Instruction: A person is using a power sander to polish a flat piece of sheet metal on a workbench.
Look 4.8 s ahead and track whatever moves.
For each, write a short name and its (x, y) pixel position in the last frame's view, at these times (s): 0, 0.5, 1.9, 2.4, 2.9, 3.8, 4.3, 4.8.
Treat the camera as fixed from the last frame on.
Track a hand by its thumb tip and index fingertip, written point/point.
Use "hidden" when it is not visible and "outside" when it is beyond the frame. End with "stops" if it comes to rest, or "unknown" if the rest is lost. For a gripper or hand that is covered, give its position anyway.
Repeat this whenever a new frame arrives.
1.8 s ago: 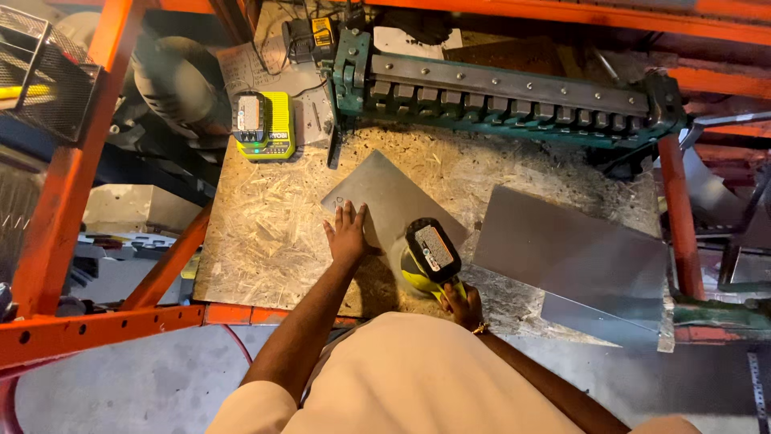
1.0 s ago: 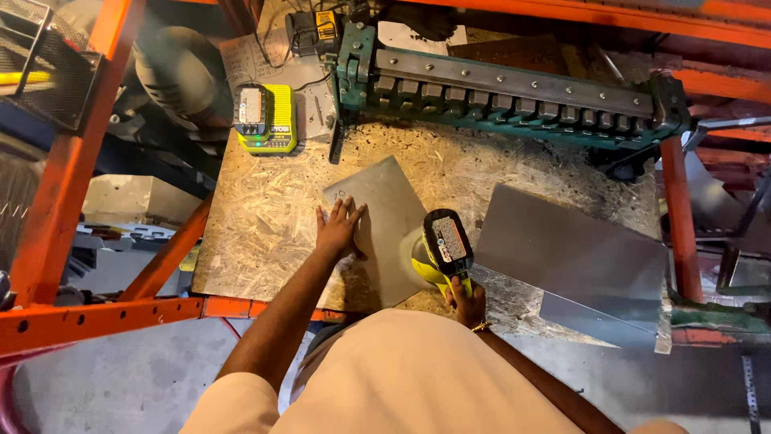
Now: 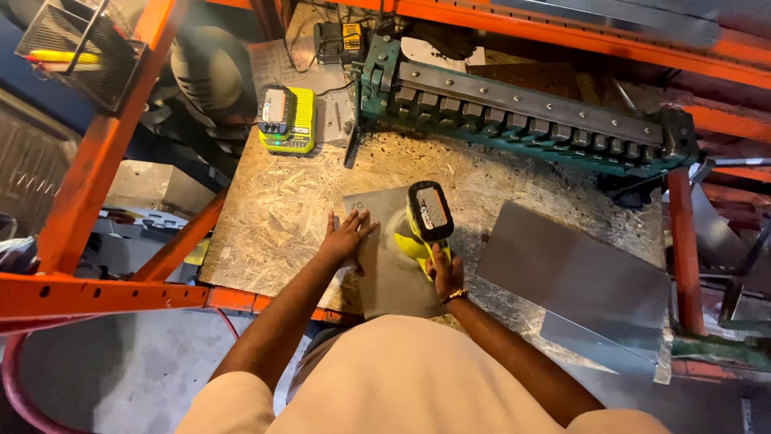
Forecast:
yellow-green cordless power sander: (426, 223) (413, 203) (406, 227) (411, 267) (405, 277) (465, 254) (445, 268) (444, 269)
small rectangular metal sheet marked with a number: (394, 254) (396, 255) (395, 252) (399, 253) (399, 252) (400, 250) (400, 250) (394, 237)
left hand: (361, 269)/(379, 224) (366, 251)/(382, 225) (366, 269)/(377, 212) (355, 252)/(380, 220) (370, 274)/(379, 218) (371, 273)/(377, 217) (373, 274)/(377, 217) (380, 267)/(369, 215)
right hand: (433, 242)/(427, 268) (420, 219)/(418, 246) (417, 245)/(416, 271) (430, 291)/(431, 309) (425, 300)/(426, 309) (470, 278)/(460, 301) (458, 295)/(455, 319) (453, 296)/(450, 314)

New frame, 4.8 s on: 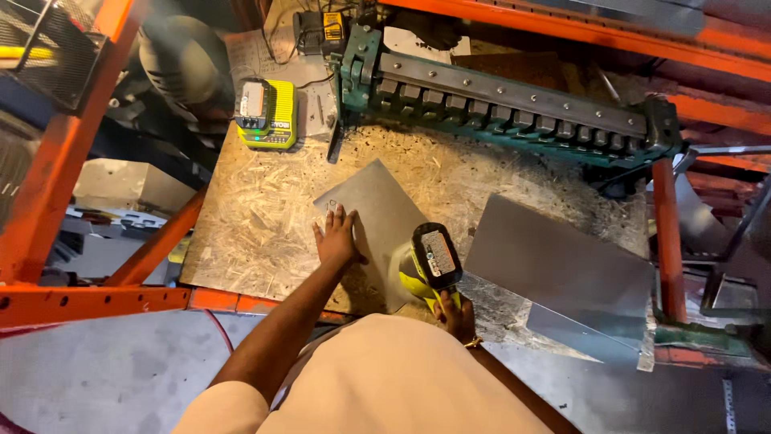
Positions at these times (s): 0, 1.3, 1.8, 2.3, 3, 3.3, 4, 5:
yellow-green cordless power sander: (430, 265) (427, 252) (375, 261) (398, 248) (459, 230) (452, 224) (444, 232) (409, 249)
small rectangular metal sheet marked with a number: (379, 234) (389, 247) (395, 237) (389, 234) (386, 240) (387, 235) (378, 254) (378, 255)
left hand: (366, 264)/(354, 212) (341, 248)/(357, 230) (339, 260)/(353, 226) (335, 264)/(351, 228) (338, 268)/(352, 229) (395, 258)/(373, 223) (382, 287)/(372, 237) (382, 284)/(372, 239)
right hand: (440, 292)/(437, 309) (435, 277)/(429, 300) (393, 294)/(407, 288) (411, 273)/(410, 293) (467, 247)/(456, 270) (462, 246)/(453, 266) (455, 251)/(446, 271) (422, 271)/(419, 290)

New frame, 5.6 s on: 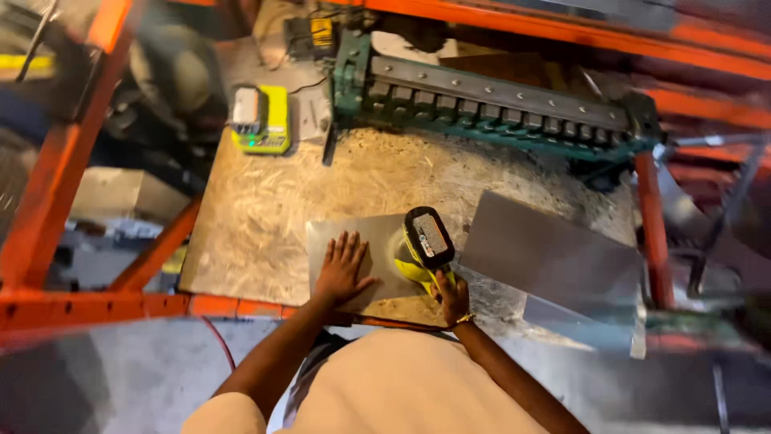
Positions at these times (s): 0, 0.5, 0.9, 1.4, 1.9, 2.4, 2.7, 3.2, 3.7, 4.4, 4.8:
yellow-green cordless power sander: (424, 247) (428, 242) (398, 242) (382, 235) (373, 238) (374, 244) (387, 247) (408, 250) (439, 249) (440, 245) (425, 264)
small rectangular metal sheet marked with a number: (373, 259) (375, 267) (380, 272) (380, 276) (377, 274) (385, 275) (386, 273) (386, 274) (386, 269) (384, 262) (380, 257)
left hand: (378, 279)/(366, 240) (388, 271)/(344, 249) (395, 286)/(349, 250) (398, 291)/(348, 252) (391, 283)/(344, 250) (393, 280)/(344, 249) (398, 283)/(350, 247) (396, 282)/(358, 246) (390, 271)/(356, 243) (385, 259)/(350, 242) (379, 285)/(375, 239)
right hand: (436, 269)/(433, 289) (449, 261)/(448, 275) (425, 257)/(427, 266) (406, 246)/(414, 257) (396, 252)/(398, 255) (397, 259)/(402, 266) (411, 257)/(419, 278) (434, 265)/(440, 278) (459, 267)/(466, 279) (452, 267)/(452, 273) (451, 279)/(453, 295)

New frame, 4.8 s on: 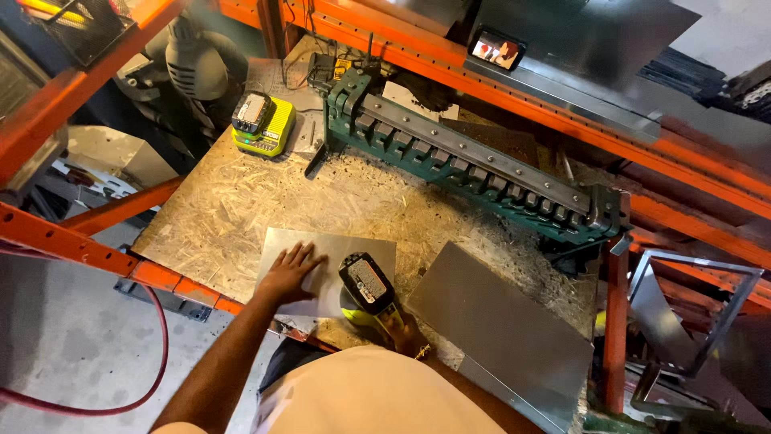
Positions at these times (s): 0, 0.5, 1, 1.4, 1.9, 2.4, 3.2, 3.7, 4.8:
yellow-green cordless power sander: (365, 292) (369, 277) (363, 283) (356, 283) (367, 288) (351, 300) (377, 280) (389, 270) (391, 260)
small rectangular metal sheet marked with a number: (325, 275) (328, 274) (338, 272) (340, 257) (341, 258) (346, 256) (343, 244) (339, 246) (323, 256)
left hand: (316, 302)/(325, 256) (333, 293)/(318, 261) (306, 319)/(323, 268) (334, 312)/(327, 263) (315, 322)/(327, 270) (319, 318)/(326, 280) (340, 303)/(340, 273) (338, 305)/(340, 279) (322, 276)/(314, 246)
right hand: (385, 313)/(384, 331) (381, 303)/(385, 322) (375, 304)/(379, 322) (374, 305)/(374, 311) (382, 311)/(384, 330) (373, 318)/(380, 323) (388, 327)/(390, 315) (402, 292)/(400, 313) (402, 281)/(400, 300)

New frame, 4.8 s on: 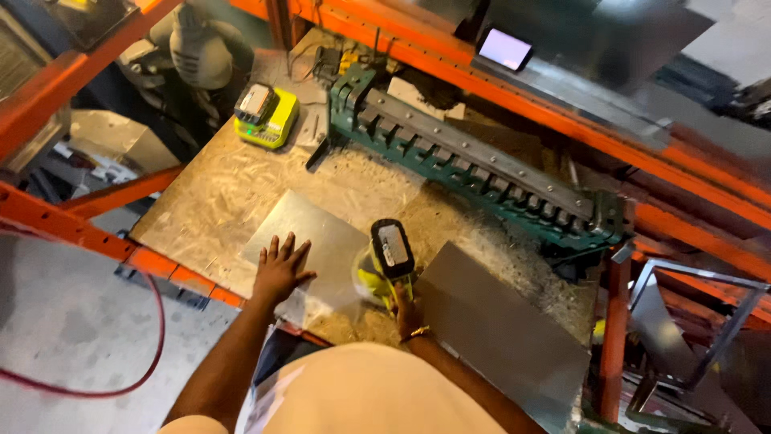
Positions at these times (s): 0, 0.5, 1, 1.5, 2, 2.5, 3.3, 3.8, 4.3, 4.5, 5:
yellow-green cordless power sander: (387, 259) (374, 265) (374, 267) (361, 274) (368, 267) (359, 276) (368, 280) (379, 274) (374, 281) (378, 281) (360, 282)
small rectangular metal sheet marked with a number: (319, 252) (319, 265) (325, 265) (342, 274) (342, 262) (345, 253) (338, 258) (331, 263) (342, 269) stops
left hand: (317, 272)/(310, 242) (317, 279)/(309, 259) (310, 279)/(303, 254) (296, 314)/(312, 275) (331, 310)/(320, 271) (321, 270)/(326, 261) (339, 266)/(338, 243) (312, 254)/(319, 228) (330, 263)/(325, 239) stops
right hand: (397, 280)/(393, 299) (383, 289)/(385, 303) (382, 293)/(379, 309) (371, 295)/(372, 300) (379, 296)/(376, 310) (367, 303)/(372, 322) (381, 302)/(385, 328) (386, 321)/(388, 299) (387, 307)/(386, 327) (391, 308)/(390, 326) (365, 311)/(380, 300)

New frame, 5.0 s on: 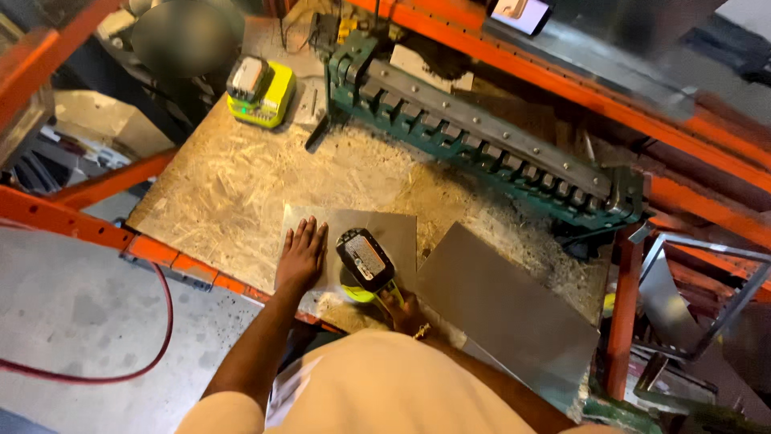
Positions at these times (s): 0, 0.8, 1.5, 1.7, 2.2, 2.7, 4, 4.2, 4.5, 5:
yellow-green cordless power sander: (364, 266) (399, 238) (358, 224) (350, 237) (375, 270) (404, 247) (400, 258) (393, 268) (396, 256) (359, 230)
left hand: (326, 247)/(326, 224) (328, 248)/(327, 224) (325, 250)/(324, 224) (322, 251)/(321, 222) (332, 251)/(322, 225) (344, 259)/(328, 224) (344, 262)/(328, 226) (344, 262)/(327, 225) (341, 261)/(326, 227) (344, 270)/(317, 227)
right hand: (370, 295)/(385, 284) (409, 261)/(401, 277) (370, 246)/(371, 263) (366, 259)/(368, 276) (396, 295)/(397, 305) (418, 268)/(413, 273) (400, 293)/(408, 280) (406, 310)/(411, 298) (401, 297)/(411, 282) (374, 252)/(373, 268)

